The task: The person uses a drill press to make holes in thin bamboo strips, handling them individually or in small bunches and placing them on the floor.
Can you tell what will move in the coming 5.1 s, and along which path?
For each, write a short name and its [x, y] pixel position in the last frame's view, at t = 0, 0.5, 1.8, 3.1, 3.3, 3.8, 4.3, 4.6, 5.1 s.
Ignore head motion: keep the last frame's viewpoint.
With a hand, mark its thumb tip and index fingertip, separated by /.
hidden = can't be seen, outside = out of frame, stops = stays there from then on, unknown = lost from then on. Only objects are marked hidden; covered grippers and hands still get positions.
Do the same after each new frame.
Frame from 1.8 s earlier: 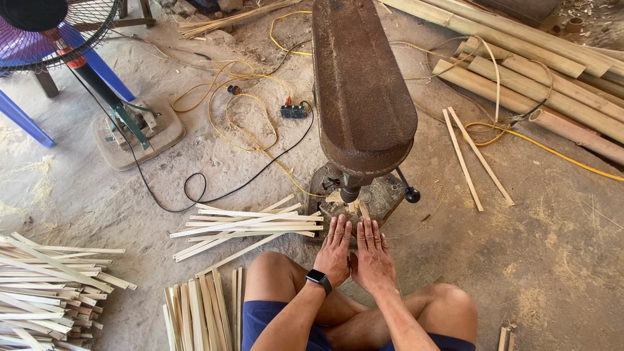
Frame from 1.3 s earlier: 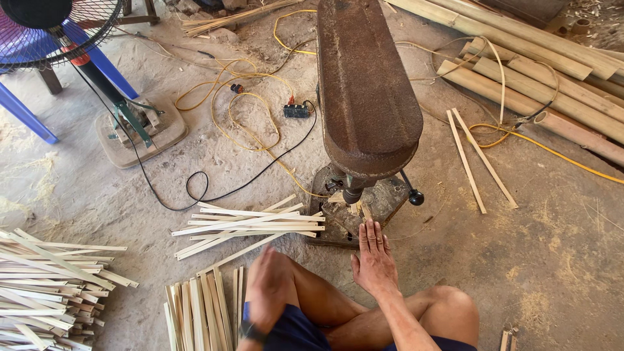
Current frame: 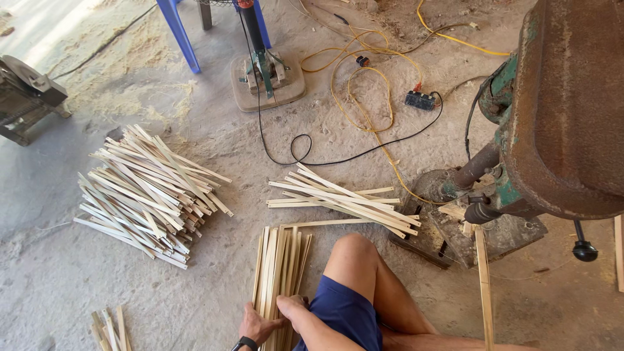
bundle of bamboo strips: [277, 291] [297, 288] [284, 280] [448, 341] [452, 322] stops
drill press lever with black knob: [584, 251] [584, 251] [584, 251] [584, 251] [584, 251] [592, 235] outside outside outside
thin bamboo strip: hidden hidden hidden hidden [401, 285] [398, 253] [377, 211] [375, 209] [372, 206]
left hand: [287, 320]/[252, 306] [297, 320]/[276, 302] [287, 319]/[283, 289] [452, 303]/[452, 288] [445, 287]/[445, 287] [433, 251]/[446, 243] [426, 219]/[428, 214] [433, 215]/[431, 209] [430, 212]/[429, 207]
right hand: [279, 297]/[289, 302] [284, 300]/[287, 301] [281, 298]/[278, 282] outside outside [590, 232]/[583, 218] outside/[622, 189] outside outside/[622, 136]

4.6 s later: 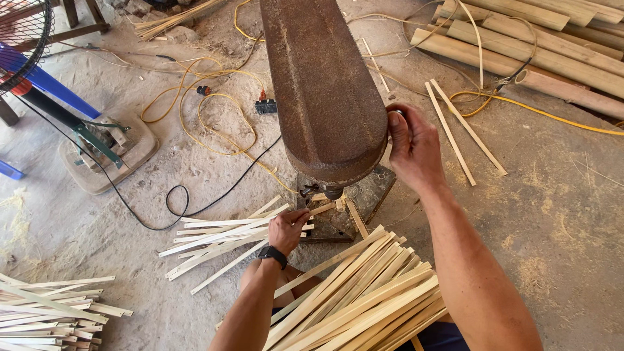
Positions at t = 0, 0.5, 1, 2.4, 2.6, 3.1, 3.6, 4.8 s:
drill press lever with black knob: [396, 117] [387, 101] [390, 103] [397, 154] [395, 133] [392, 106] [388, 107] [390, 117]
thin bamboo strip: hidden hidden hidden hidden hidden [301, 280] [282, 266] [250, 229]
left hand: [307, 215]/[306, 210] [307, 212]/[306, 207] [308, 211]/[307, 207] [312, 206]/[308, 206] [312, 206]/[309, 206] [302, 217]/[295, 210] [324, 238]/[330, 235] [308, 210]/[304, 208]
right hand: [392, 118]/[383, 116] [382, 103]/[374, 101] [383, 106]/[375, 105] [394, 155]/[385, 145] [392, 132]/[383, 128] [381, 107]/[375, 103] [381, 108]/[375, 105] [386, 120]/[378, 115]

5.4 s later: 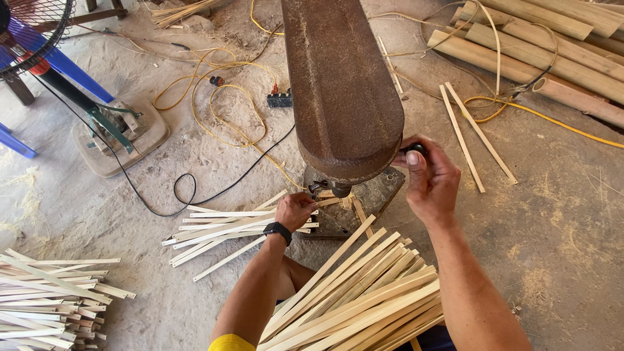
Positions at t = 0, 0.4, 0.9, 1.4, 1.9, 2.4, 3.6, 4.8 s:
drill press lever with black knob: [415, 152] [407, 113] [406, 97] [404, 93] [401, 94] [409, 105] [413, 138] [402, 96]
thin bamboo strip: [257, 223] [256, 222] [245, 224] hidden hidden hidden hidden hidden
thin bamboo strip: hidden hidden hidden [277, 256] [257, 224] [260, 223] [259, 223] hidden
thin bamboo strip: hidden hidden hidden hidden [302, 273] [302, 273] [302, 273] [271, 232]
left hand: [317, 205]/[312, 204] [315, 205]/[311, 205] [287, 202]/[280, 191] [332, 219]/[335, 217] [319, 202]/[317, 199] [320, 201]/[318, 200] [321, 200]/[319, 200] [306, 214]/[312, 208]
right hand: [410, 152]/[400, 145] [405, 111]/[395, 113] [397, 98]/[390, 95] [399, 93]/[388, 87] [398, 98]/[385, 90] [403, 107]/[391, 101] [408, 136]/[398, 131] [397, 100]/[387, 93]

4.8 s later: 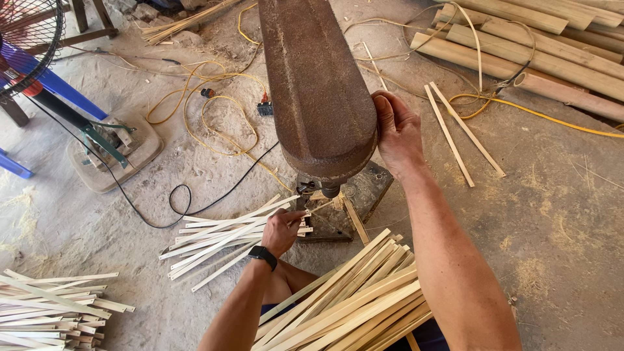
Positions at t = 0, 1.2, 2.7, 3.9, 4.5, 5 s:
thin bamboo strip: [263, 239] [251, 230] [242, 227] hidden hidden hidden
thin bamboo strip: hidden hidden hidden [273, 280] [249, 235] [250, 231]
left hand: [297, 220]/[303, 213] [304, 209]/[305, 204] [286, 210]/[286, 202] [330, 245]/[330, 242] [300, 210]/[297, 207] [301, 207]/[298, 206]

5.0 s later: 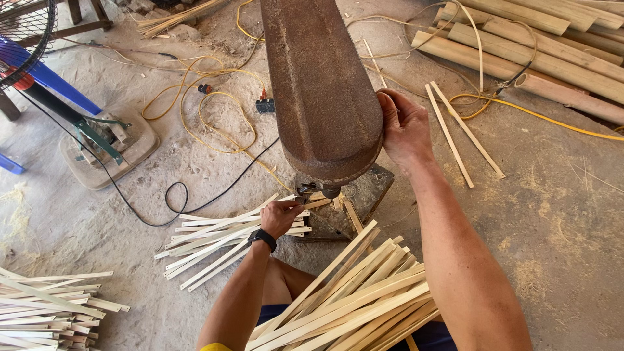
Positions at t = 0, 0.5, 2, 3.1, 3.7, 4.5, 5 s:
drill press lever with black knob: [383, 99] [382, 98] [391, 130] [382, 98] [382, 100] [390, 128] [395, 145]
thin bamboo strip: [314, 284] [314, 284] [314, 284] [285, 248] [251, 234] stops
left hand: [301, 207]/[298, 206] [304, 207]/[302, 204] [306, 207]/[302, 205] [321, 229]/[325, 226] [306, 208]/[304, 205] stops
right hand: [376, 103]/[371, 96] [375, 100]/[370, 93] [388, 129]/[381, 123] [375, 100]/[369, 93] [376, 103]/[370, 97] [385, 131]/[378, 123] [391, 147]/[384, 137]

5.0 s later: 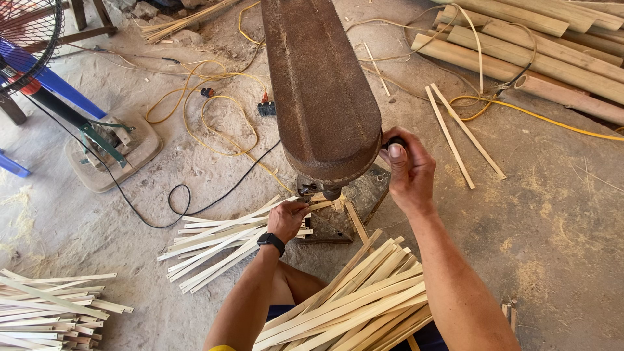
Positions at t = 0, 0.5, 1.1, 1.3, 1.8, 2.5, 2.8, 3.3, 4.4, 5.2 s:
drill press lever with black knob: [396, 145] [393, 136] [382, 98] [378, 98] [380, 99] [380, 99] [382, 101] [387, 115] [395, 147] [378, 88]
thin bamboo strip: hidden hidden hidden [321, 288] [264, 246] [252, 235] [253, 233] [253, 232] [252, 235] [241, 233]
left hand: [307, 209]/[306, 205] [308, 211]/[307, 208] [331, 239]/[331, 236] [357, 255]/[357, 256] [310, 218]/[308, 216] [304, 210]/[301, 209] [304, 209]/[302, 208] [304, 208]/[303, 208] [306, 209]/[303, 208] [289, 208]/[283, 203]
right hand: [392, 147]/[384, 137] [391, 135]/[382, 129] [375, 100]/[369, 93] [371, 101]/[365, 94] [374, 102]/[368, 95] [375, 104]/[369, 98] [376, 104]/[370, 97] [381, 120]/[375, 112] [391, 148]/[383, 140] [379, 83]/[363, 83]

